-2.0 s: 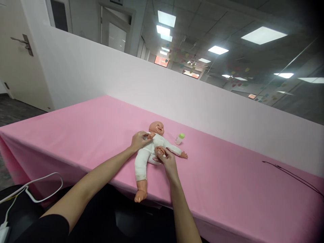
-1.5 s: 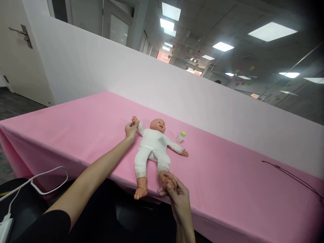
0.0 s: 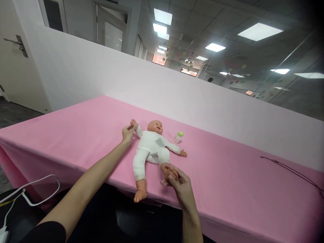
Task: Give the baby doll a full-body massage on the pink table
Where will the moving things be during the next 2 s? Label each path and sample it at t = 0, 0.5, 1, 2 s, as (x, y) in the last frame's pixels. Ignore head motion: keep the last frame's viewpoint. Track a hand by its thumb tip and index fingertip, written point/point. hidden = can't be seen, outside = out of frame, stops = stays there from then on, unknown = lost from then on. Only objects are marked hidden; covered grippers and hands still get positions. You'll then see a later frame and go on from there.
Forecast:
left hand: (138, 125)/(136, 128) (150, 136)/(149, 135) (131, 124)/(131, 129) (130, 126)/(124, 121)
right hand: (167, 175)/(165, 165) (162, 156)/(161, 151) (163, 195)/(160, 183) (161, 205)/(163, 191)

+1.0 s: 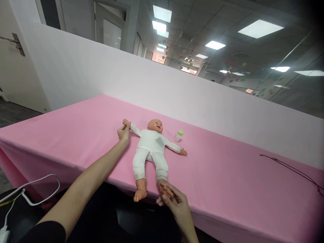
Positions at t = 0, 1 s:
left hand: (130, 122)/(130, 127) (129, 124)/(123, 120)
right hand: (162, 193)/(160, 181) (161, 203)/(162, 189)

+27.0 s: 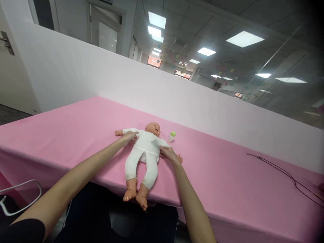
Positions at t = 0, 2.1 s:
right hand: (160, 144)/(158, 147) (160, 118)/(160, 113)

